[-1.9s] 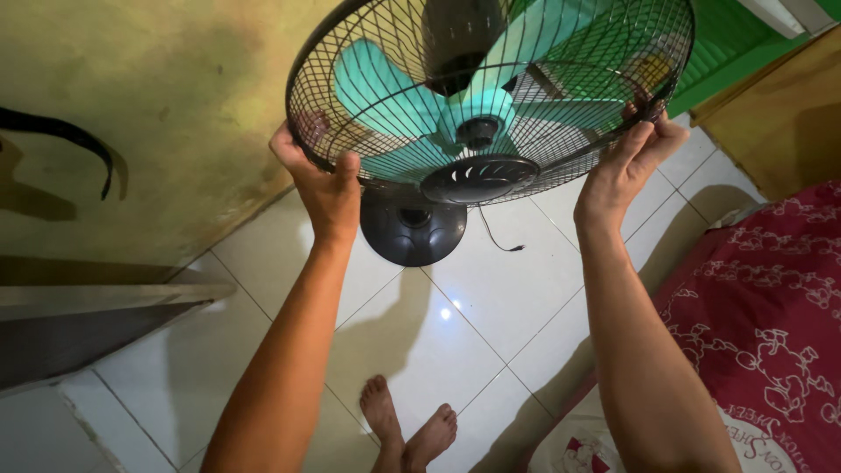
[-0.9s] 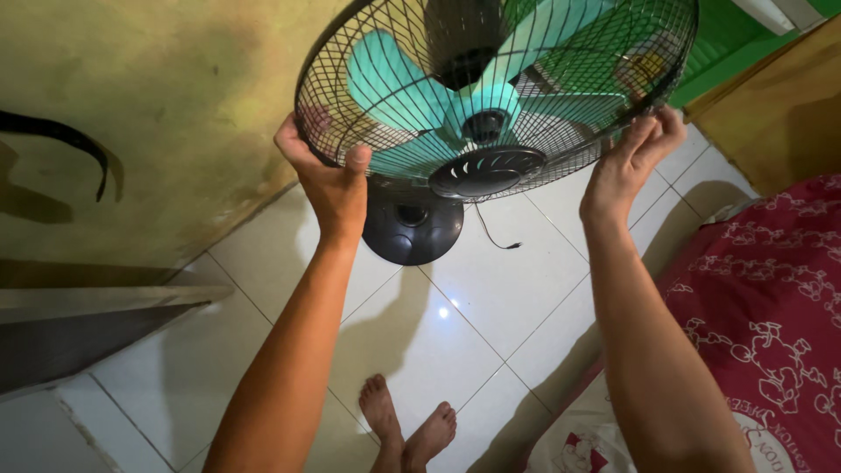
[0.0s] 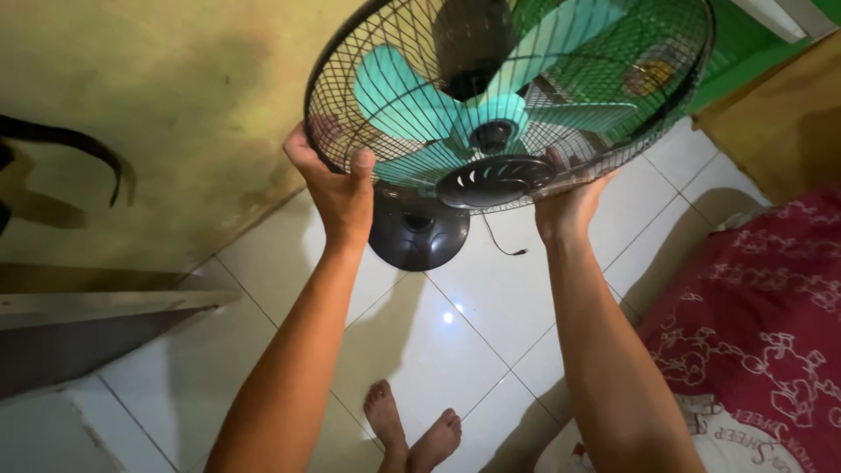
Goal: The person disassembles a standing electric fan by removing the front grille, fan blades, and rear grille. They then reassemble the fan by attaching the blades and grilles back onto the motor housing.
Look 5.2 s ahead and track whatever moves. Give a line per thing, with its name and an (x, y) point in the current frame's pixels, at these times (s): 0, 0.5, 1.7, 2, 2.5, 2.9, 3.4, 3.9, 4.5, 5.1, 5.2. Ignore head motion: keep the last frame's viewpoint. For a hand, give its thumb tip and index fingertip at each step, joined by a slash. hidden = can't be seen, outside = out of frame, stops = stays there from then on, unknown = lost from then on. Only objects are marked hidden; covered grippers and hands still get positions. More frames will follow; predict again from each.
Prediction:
front wire grille with black center cap: (497, 173) (496, 174) (492, 179) (493, 179) (495, 177) (500, 179) (512, 173) stops
left hand: (369, 160)/(315, 122) (366, 162)/(309, 122) (361, 167)/(309, 124) (364, 169)/(309, 125) (370, 161)/(306, 121) (376, 165)/(313, 125) (336, 163)/(319, 109) (344, 165)/(343, 124) (340, 164)/(333, 122) (341, 175)/(328, 122) (342, 172)/(332, 122)
right hand: (620, 173)/(577, 156) (690, 138)/(674, 115) (729, 51)/(716, 65) (720, 64)/(720, 60) (731, 73)/(709, 64) (639, 173)/(580, 162) (628, 174)/(568, 160) (627, 171)/(572, 160) (625, 170)/(571, 155) (626, 162)/(577, 158) (624, 161)/(576, 160)

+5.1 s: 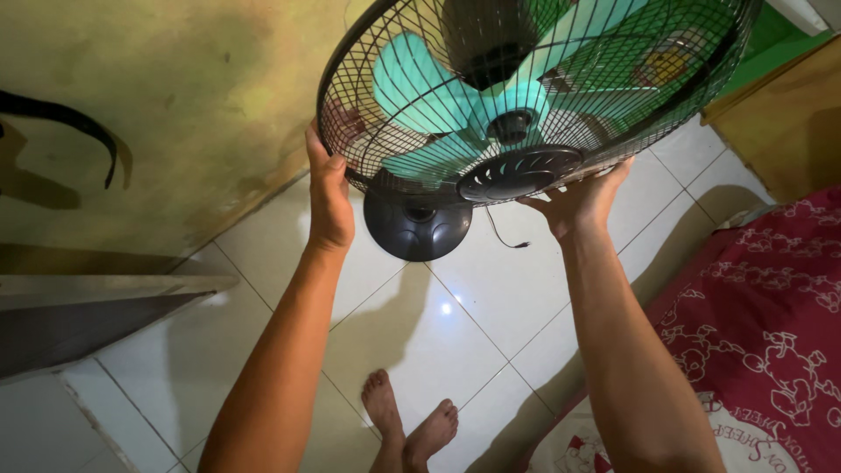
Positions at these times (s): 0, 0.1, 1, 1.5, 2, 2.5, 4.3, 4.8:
front wire grille with black center cap: (520, 166) (521, 166) (512, 166) (509, 166) stops
black grille retaining ring: (532, 62) (533, 62) (524, 67) (518, 70) (514, 69) (509, 73) stops
left hand: (343, 158)/(330, 102) (344, 155)/(334, 103) (339, 143)/(333, 102) (333, 148)/(329, 104) (326, 150)/(324, 106) (304, 145)/(323, 112) (333, 149)/(329, 109) (336, 152)/(327, 109)
right hand: (637, 154)/(584, 149) (634, 153)/(583, 151) (628, 158)/(583, 154) (673, 138)/(621, 124) (756, 45)/(741, 13) (744, 39)/(716, 28) outside outside

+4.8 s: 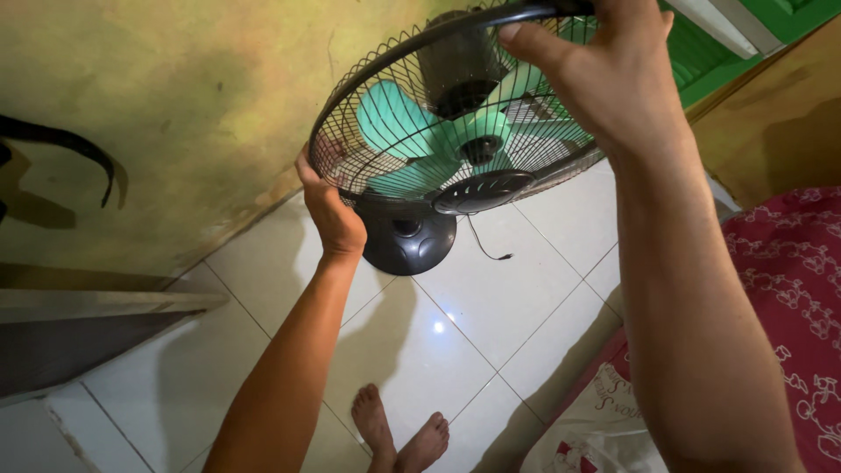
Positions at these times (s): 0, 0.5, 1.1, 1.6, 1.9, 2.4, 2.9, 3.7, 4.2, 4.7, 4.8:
black standing fan with teal blades: (469, 131) (460, 133) (448, 139) (461, 129) (470, 132) (475, 125) (476, 125) (469, 133) (466, 136) (461, 154) (461, 154)
front wire grille with black center cap: (482, 184) (481, 185) (477, 189) (479, 182) (486, 185) (488, 177) (489, 178) (484, 187) (480, 187) (483, 207) (483, 207)
black grille retaining ring: (484, 105) (466, 104) (461, 109) (470, 104) (490, 108) (510, 93) (515, 93) (510, 105) (506, 116) (489, 155) (489, 155)
left hand: (331, 174)/(322, 136) (330, 180)/(318, 141) (321, 179)/(317, 145) (297, 165)/(312, 139) (304, 159)/(320, 134) (309, 126)/(312, 92) (329, 101)/(321, 63) (328, 155)/(307, 121) (314, 151)/(296, 130) (313, 191)/(279, 161) (311, 200)/(279, 169)
right hand: (507, 36)/outside (472, 58)/(470, 15) (433, 81)/(434, 30) (655, 40)/(637, 14) (668, 69)/(645, 47) (677, 92)/(656, 54) (680, 107)/(638, 84) (663, 136)/(627, 105) (608, 170)/(622, 146) (537, 248)/(572, 221) (525, 261)/(562, 234)

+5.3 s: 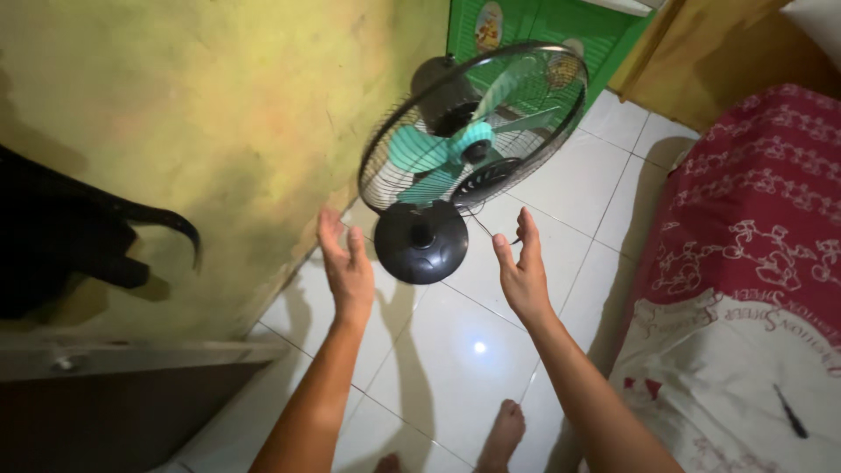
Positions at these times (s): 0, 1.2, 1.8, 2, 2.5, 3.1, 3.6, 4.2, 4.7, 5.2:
front wire grille with black center cap: (486, 176) (486, 176) (486, 176) (486, 176) (486, 176) (486, 176) (486, 176) (486, 176) (486, 176) (485, 155)
black grille retaining ring: (473, 130) (473, 130) (473, 130) (473, 130) (473, 130) (473, 130) (473, 130) (473, 130) (473, 130) (480, 100)
left hand: (358, 227)/(325, 207) (392, 224)/(341, 194) (387, 208)/(326, 177) (383, 198)/(322, 162) (395, 170)/(340, 128) (447, 159)/(378, 125) (451, 157)/(383, 128) (445, 166)/(381, 126) (460, 176)/(389, 121) (424, 145)/(361, 116)
right hand: (496, 237)/(525, 209) (519, 232)/(555, 201) (523, 208)/(564, 177) (517, 197)/(560, 169) (511, 194)/(565, 166) (550, 183)/(597, 142) (539, 167)/(581, 123) (523, 164)/(572, 118) (517, 180)/(576, 127) (526, 129)/(576, 62)

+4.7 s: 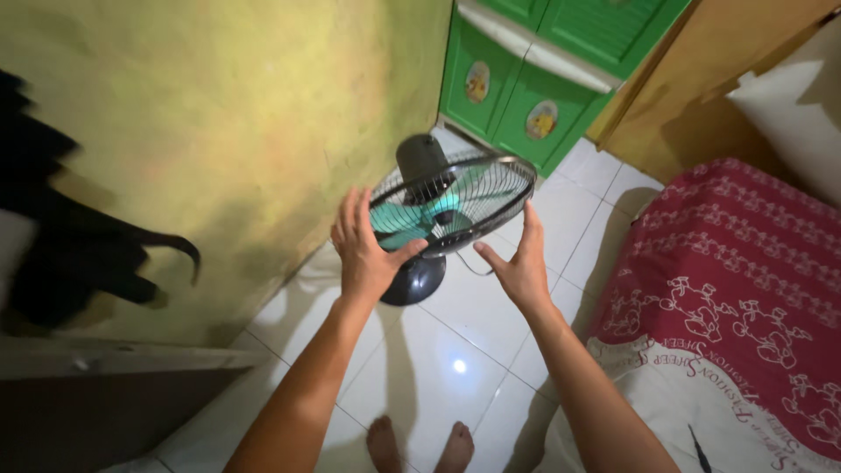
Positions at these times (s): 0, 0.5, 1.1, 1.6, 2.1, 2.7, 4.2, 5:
black standing fan with teal blades: (434, 205) (433, 190) (410, 173) (407, 181) (411, 186) (419, 187) (424, 184) (417, 176)
front wire grille with black center cap: (449, 238) (451, 220) (423, 203) (420, 213) (424, 220) (434, 222) (452, 221) (445, 231)
black grille retaining ring: (448, 205) (439, 176) (407, 152) (404, 166) (410, 174) (419, 179) (406, 219) (425, 250)
left hand: (424, 243)/(362, 192) (396, 208)/(341, 178) (351, 180)/(299, 166) (350, 201)/(292, 191) (355, 211)/(296, 197) (371, 215)/(308, 200) (384, 209)/(330, 214) (390, 231)/(343, 227)
right hand: (479, 244)/(533, 201) (492, 194)/(536, 142) (472, 155)/(505, 110) (478, 167)/(508, 132) (480, 181)/(518, 146) (500, 142)/(513, 131) (473, 211)/(476, 203) (501, 199)/(480, 219)

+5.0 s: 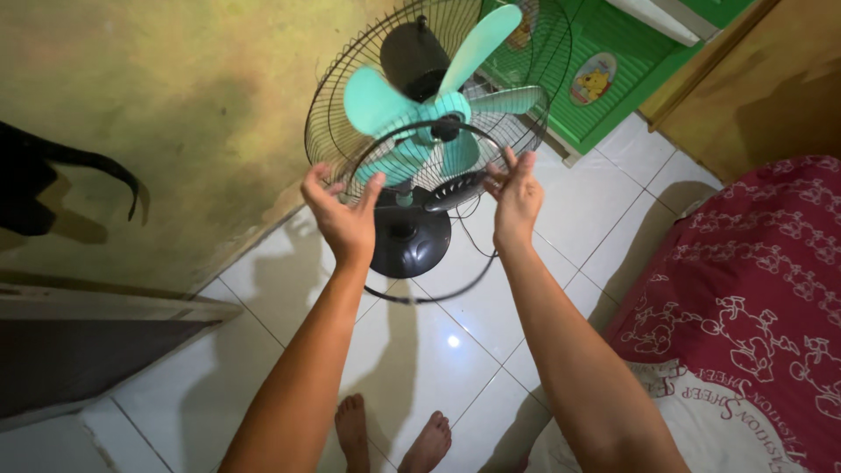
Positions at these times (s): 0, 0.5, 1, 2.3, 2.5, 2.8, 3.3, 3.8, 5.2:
front wire grille with black center cap: (455, 191) (482, 270) (538, 338) stops
black grille retaining ring: (426, 210) (435, 265) (460, 298) (547, 292) (478, 321) stops
left hand: (382, 177)/(323, 164) (386, 210)/(366, 193) (424, 241)/(418, 231) (443, 213)/(436, 191) (426, 194)/(408, 175) (407, 137)/(355, 113) (382, 112)/(383, 108) (380, 130)/(382, 133) (374, 138)/(374, 137)
right hand: (532, 157)/(501, 180) (486, 220)/(488, 220) (539, 314)/(537, 317) (579, 324)/(571, 333) (542, 291)/(540, 292) (474, 198)/(469, 200) (460, 120)/(444, 130) (449, 124)/(458, 134) (461, 138)/(446, 154)

